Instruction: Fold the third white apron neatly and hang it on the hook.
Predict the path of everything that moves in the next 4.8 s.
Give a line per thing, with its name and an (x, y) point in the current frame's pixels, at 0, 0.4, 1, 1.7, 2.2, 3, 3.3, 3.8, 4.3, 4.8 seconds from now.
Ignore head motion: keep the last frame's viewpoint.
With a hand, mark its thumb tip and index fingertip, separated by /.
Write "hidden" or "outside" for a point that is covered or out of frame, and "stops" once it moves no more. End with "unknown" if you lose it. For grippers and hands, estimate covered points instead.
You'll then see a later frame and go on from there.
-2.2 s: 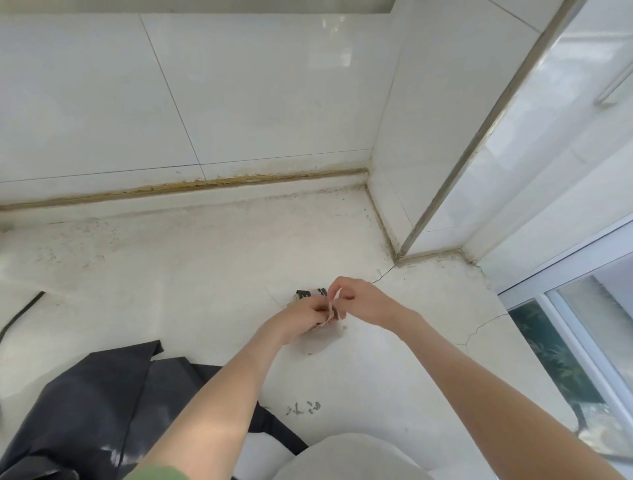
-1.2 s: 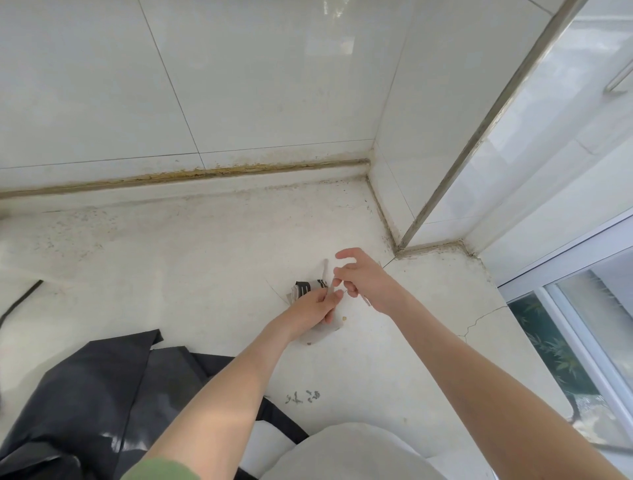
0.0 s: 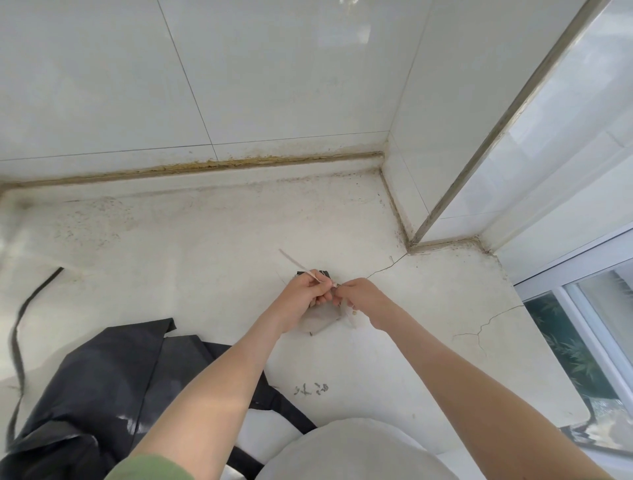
left hand: (329, 285)/(331, 288) (319, 274)/(333, 287) (294, 280)/(305, 293) (311, 270)/(316, 290) (315, 285)/(338, 259) (308, 276)/(310, 279) (322, 288)/(318, 266) (332, 290)/(333, 299) (332, 293)/(326, 309) (315, 283)/(325, 296)
right hand: (336, 293)/(337, 303) (354, 259)/(352, 265) (336, 294)/(334, 296) (331, 295)/(333, 292) (332, 300)/(331, 310) (328, 308)/(332, 310) (330, 297)/(329, 300) (333, 294)/(321, 285) (333, 307)/(323, 280) (345, 308)/(345, 316)

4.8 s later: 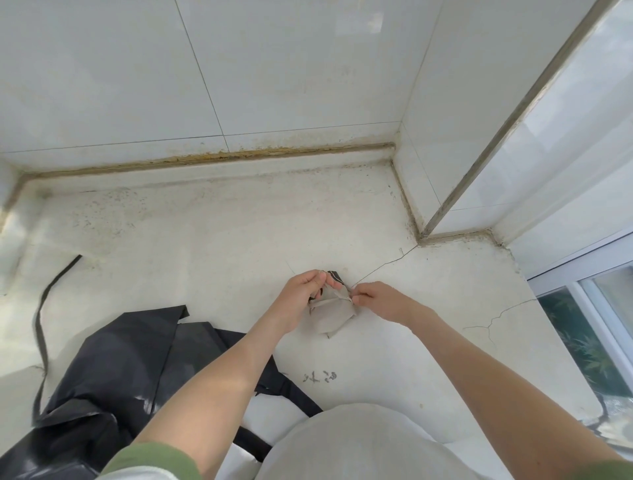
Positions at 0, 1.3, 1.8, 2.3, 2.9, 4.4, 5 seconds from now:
white apron with black stripes: (331, 307) (335, 316) (333, 316) (331, 315) (329, 314) (320, 296) (330, 250)
left hand: (324, 273)/(334, 286) (345, 283)/(346, 293) (336, 281)/(344, 296) (336, 287)/(342, 296) (335, 293)/(336, 291) (308, 282)/(303, 284) (319, 238)/(342, 236)
right hand: (354, 298)/(354, 306) (348, 293)/(341, 286) (343, 293)/(343, 284) (347, 295)/(343, 283) (348, 295)/(342, 290) (347, 291)/(345, 292) (333, 249)/(338, 237)

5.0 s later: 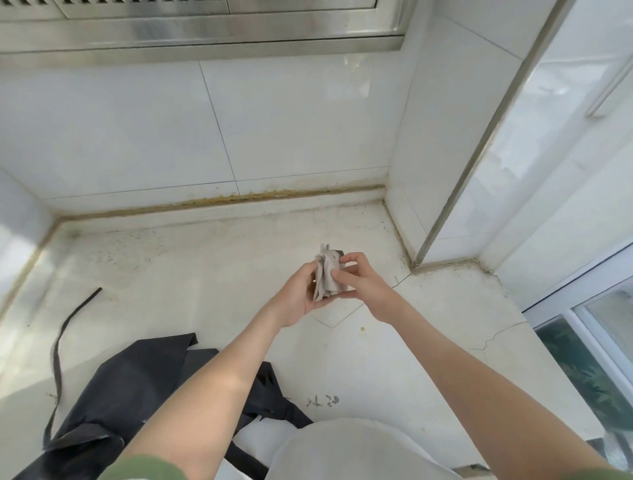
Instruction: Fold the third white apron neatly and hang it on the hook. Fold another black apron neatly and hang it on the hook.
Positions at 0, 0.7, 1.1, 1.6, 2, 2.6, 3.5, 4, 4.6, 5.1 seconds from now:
white apron with black stripes: (329, 274) (330, 284) (366, 298) (428, 298) (528, 273) (611, 242) hidden hidden hidden hidden
left hand: (319, 264)/(340, 262) (323, 278)/(340, 285) (347, 277)/(381, 296) (408, 293)/(423, 297) (529, 246)/(522, 266) (583, 230)/(591, 224) unknown
right hand: (332, 272)/(337, 263) (325, 277)/(339, 277) (356, 278)/(373, 290) (425, 292)/(423, 289) (517, 285)/(512, 275) (606, 218)/(616, 225) outside unknown

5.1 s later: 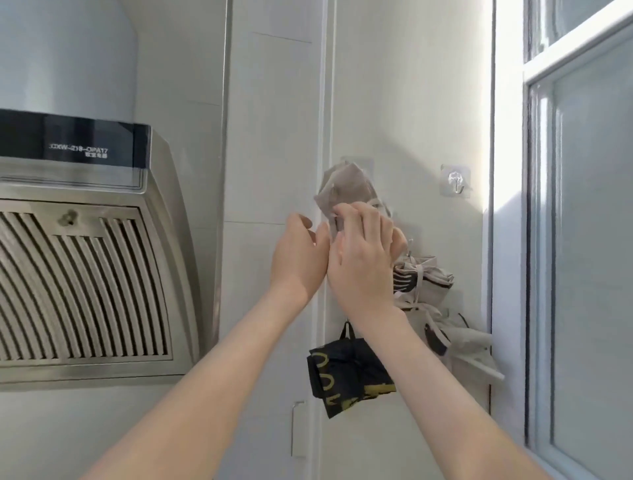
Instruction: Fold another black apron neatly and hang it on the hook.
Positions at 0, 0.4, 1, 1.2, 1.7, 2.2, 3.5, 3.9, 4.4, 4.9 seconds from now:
left hand: (321, 220)/(313, 224) (156, 421)/(161, 413) outside outside outside unknown
right hand: (341, 231)/(338, 214) (154, 420)/(142, 406) outside outside outside unknown

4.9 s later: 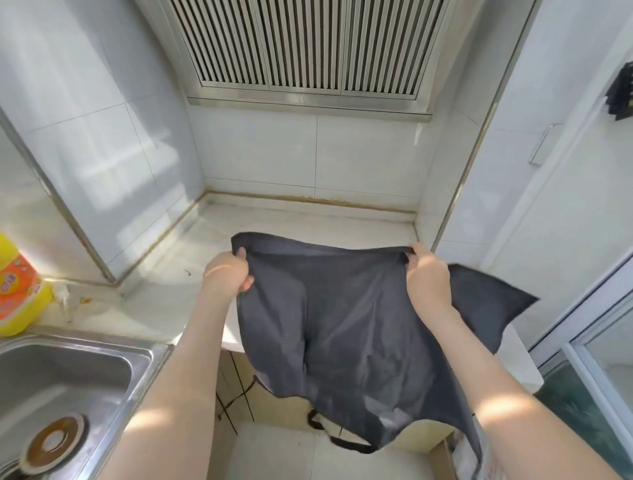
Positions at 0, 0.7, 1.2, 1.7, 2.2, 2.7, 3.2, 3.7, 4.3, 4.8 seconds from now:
black apron with yellow lettering: (356, 332) (318, 325) (315, 321) (329, 272) (322, 244) (316, 252) (316, 252) (312, 262) (332, 266) (340, 279)
left hand: (234, 248)/(239, 267) (196, 241)/(215, 243) (201, 248)/(212, 249) (254, 208)/(255, 205) (295, 204)/(278, 186) (308, 233)/(300, 226) (251, 241)/(236, 238) (239, 256)/(229, 258) (289, 257)/(300, 252) (291, 272)/(295, 258)
right hand: (415, 254)/(409, 247) (408, 283)/(407, 291) (407, 258)/(412, 272) (396, 212)/(397, 215) (361, 213)/(368, 204) (335, 236)/(340, 228) (320, 249)/(321, 239) (272, 262)/(278, 250) (291, 230)/(302, 228) (304, 259)/(300, 245)

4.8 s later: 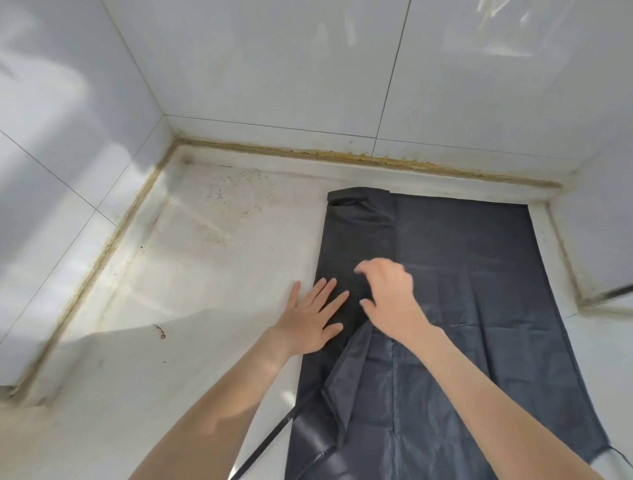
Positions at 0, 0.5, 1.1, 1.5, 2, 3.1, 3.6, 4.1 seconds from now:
black apron with yellow lettering: (435, 351) (429, 358) (415, 367) (427, 338) (427, 338) (433, 312) (435, 308) (430, 297)
left hand: (340, 322)/(344, 288) (335, 311)/(338, 285) (349, 348)/(351, 321) (339, 301)/(342, 291) (319, 221)/(319, 210) (333, 192)/(335, 195) (339, 207)/(346, 210) (343, 206)/(339, 217)
right hand: (363, 298)/(355, 272) (360, 400)/(369, 418) (451, 351)/(480, 372) (454, 296)/(472, 269) (349, 273)/(355, 252) (350, 277)/(354, 252) (351, 226)/(357, 205) (331, 191)/(339, 188)

